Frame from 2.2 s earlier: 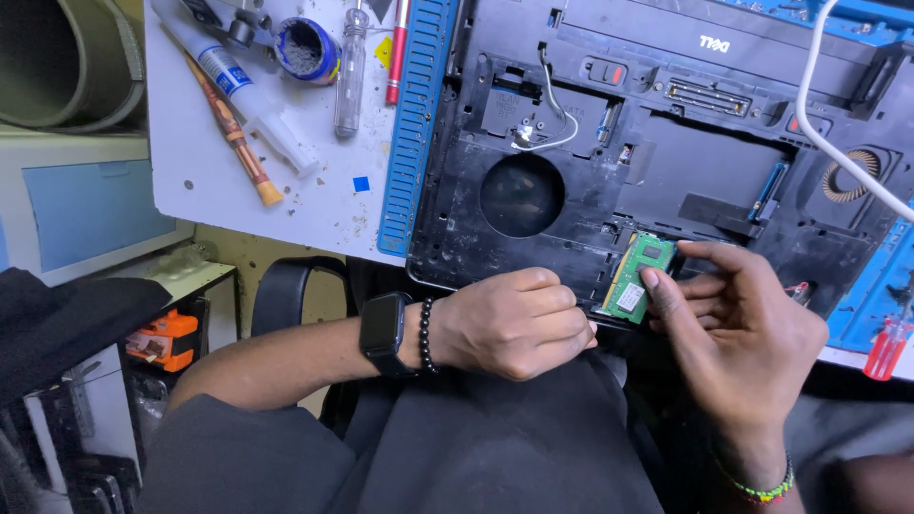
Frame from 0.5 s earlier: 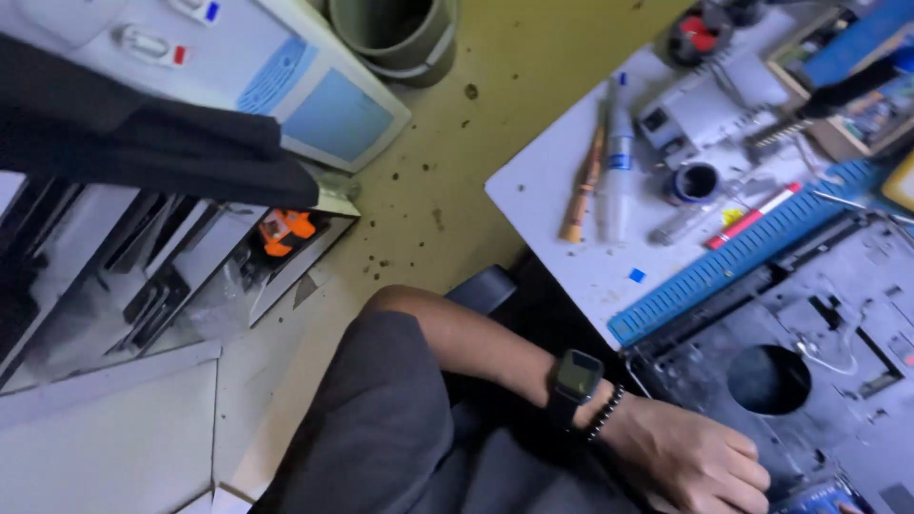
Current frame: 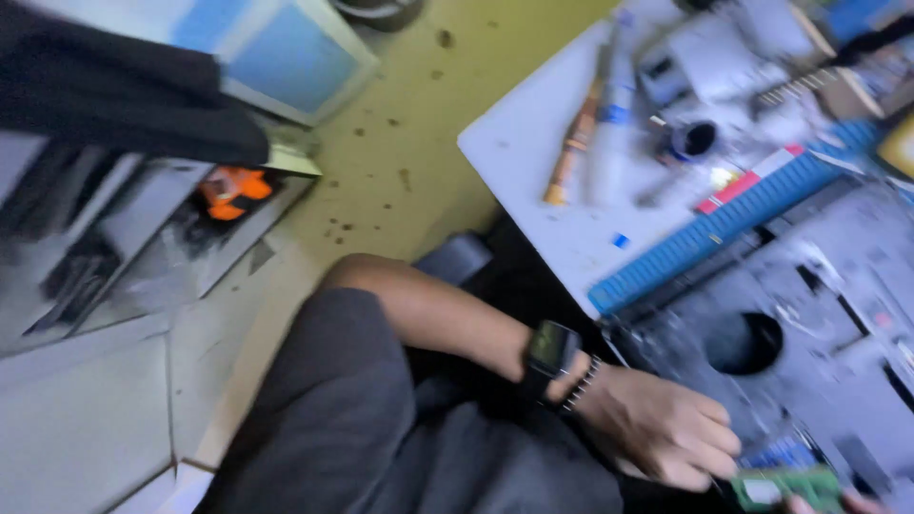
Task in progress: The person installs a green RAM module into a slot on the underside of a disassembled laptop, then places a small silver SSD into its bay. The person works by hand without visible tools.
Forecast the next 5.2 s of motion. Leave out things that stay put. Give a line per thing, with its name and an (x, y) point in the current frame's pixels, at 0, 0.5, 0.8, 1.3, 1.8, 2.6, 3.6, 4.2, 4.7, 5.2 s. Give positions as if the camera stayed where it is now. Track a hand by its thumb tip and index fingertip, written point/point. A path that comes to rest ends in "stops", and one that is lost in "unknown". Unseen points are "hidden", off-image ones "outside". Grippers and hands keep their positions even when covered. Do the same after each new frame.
green RAM module: hidden (767, 456) (758, 451) (757, 449) (759, 448) (758, 448) (775, 454) (792, 468) (788, 460) (783, 458)
left hand: (698, 470)/(677, 465) (723, 464)/(674, 450) (722, 461)/(669, 449) (720, 457)/(672, 448) (721, 457)/(672, 447) (720, 457)/(671, 447) (799, 422)/(790, 422) (817, 433)/(785, 420) (776, 417)/(790, 424) (782, 420)/(790, 421)

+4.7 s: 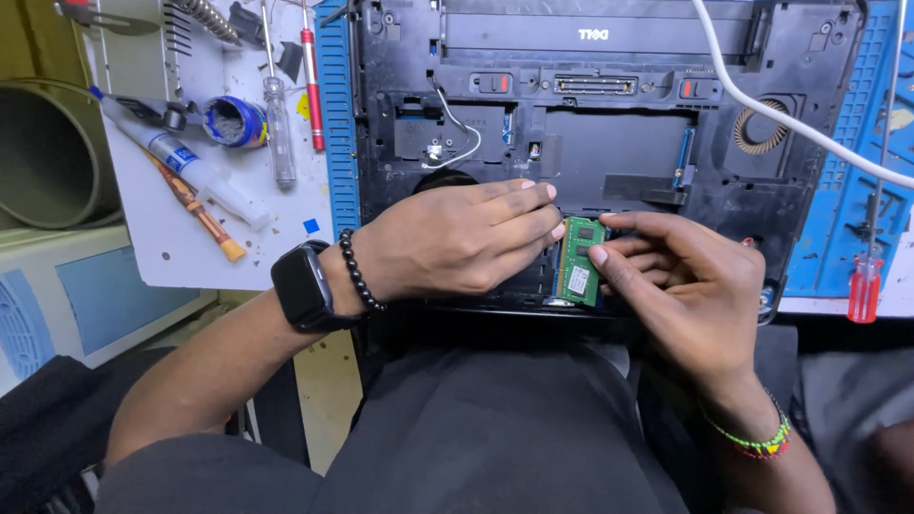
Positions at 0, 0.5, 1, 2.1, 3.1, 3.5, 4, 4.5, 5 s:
green RAM module: (580, 261) (576, 263) (578, 266) (570, 264) (568, 267) stops
right hand: (594, 251)/(606, 223) (587, 252)/(601, 227) (588, 258)/(604, 238) (582, 257)/(598, 233) (579, 256)/(595, 231) (578, 257)/(593, 230) (580, 253)/(601, 233) (564, 299)/(583, 264) (558, 311)/(578, 275)

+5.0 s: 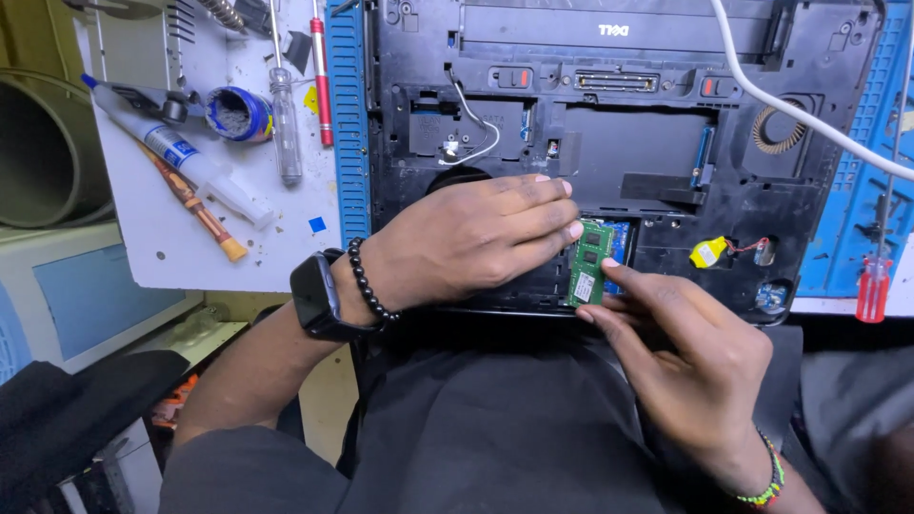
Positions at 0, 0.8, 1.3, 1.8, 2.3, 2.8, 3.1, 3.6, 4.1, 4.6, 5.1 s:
right hand: (584, 309)/(606, 272) (597, 287)/(622, 249) (602, 293)/(625, 261) (601, 289)/(625, 263) (599, 285)/(635, 223) (599, 285)/(631, 220) (602, 289)/(627, 226) (600, 285)/(629, 230) (598, 288)/(625, 242) (597, 288)/(625, 249) (593, 293)/(625, 228)

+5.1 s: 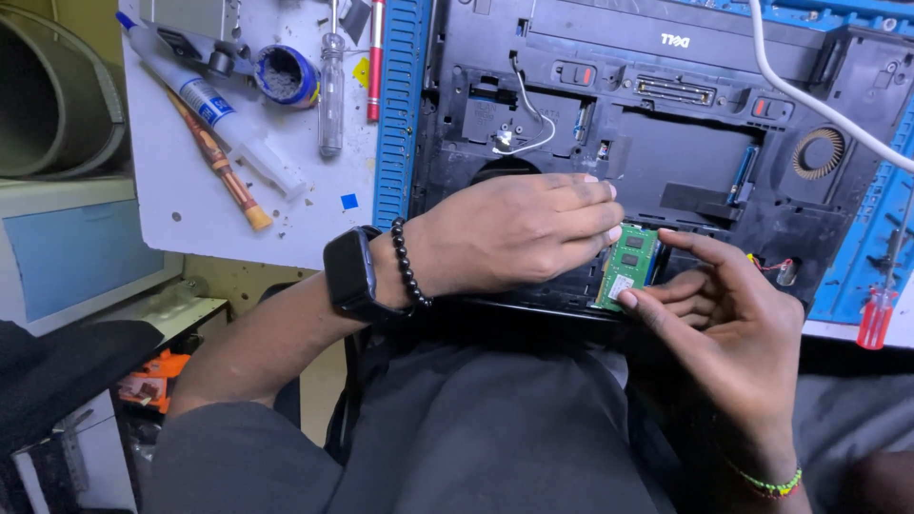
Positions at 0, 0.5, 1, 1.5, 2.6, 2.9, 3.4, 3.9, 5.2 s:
green RAM module: (627, 268) (629, 268) (661, 268) (659, 270) (640, 263) (635, 267) (669, 257) (651, 262) (634, 266)
left hand: (592, 234)/(612, 233) (594, 233)/(613, 230) (603, 239)/(620, 227) (612, 310)/(606, 299) (613, 309)/(611, 304) (607, 319)/(619, 308) (625, 322)/(622, 288) (619, 318)/(613, 302) (607, 325)/(615, 314)
right hand: (622, 297)/(660, 238) (627, 296)/(667, 233) (653, 296)/(702, 234) (654, 295)/(704, 233) (643, 298)/(671, 232) (642, 295)/(661, 233) (668, 281)/(705, 222) (653, 288)/(679, 228) (635, 294)/(655, 235)

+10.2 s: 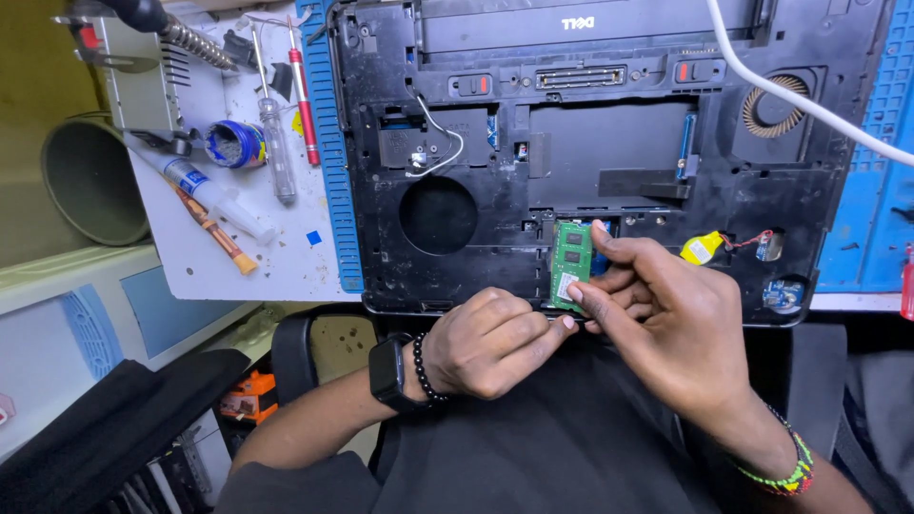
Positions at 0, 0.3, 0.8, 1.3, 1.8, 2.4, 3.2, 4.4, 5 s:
left hand: (562, 329)/(565, 323) (562, 330)/(561, 327) (532, 332)/(533, 323) (512, 294)/(503, 287) (512, 294)/(501, 290) (510, 292)/(498, 289) (506, 294)/(497, 293) (553, 335)/(567, 318) (565, 308)/(554, 246)
right hand: (573, 291)/(589, 239) (578, 292)/(596, 249) (584, 252)/(606, 224) (594, 241)/(615, 222) (578, 268)/(602, 224) (585, 264)/(601, 226) (575, 274)/(589, 250) (580, 266)/(590, 253) (576, 275)/(591, 247)

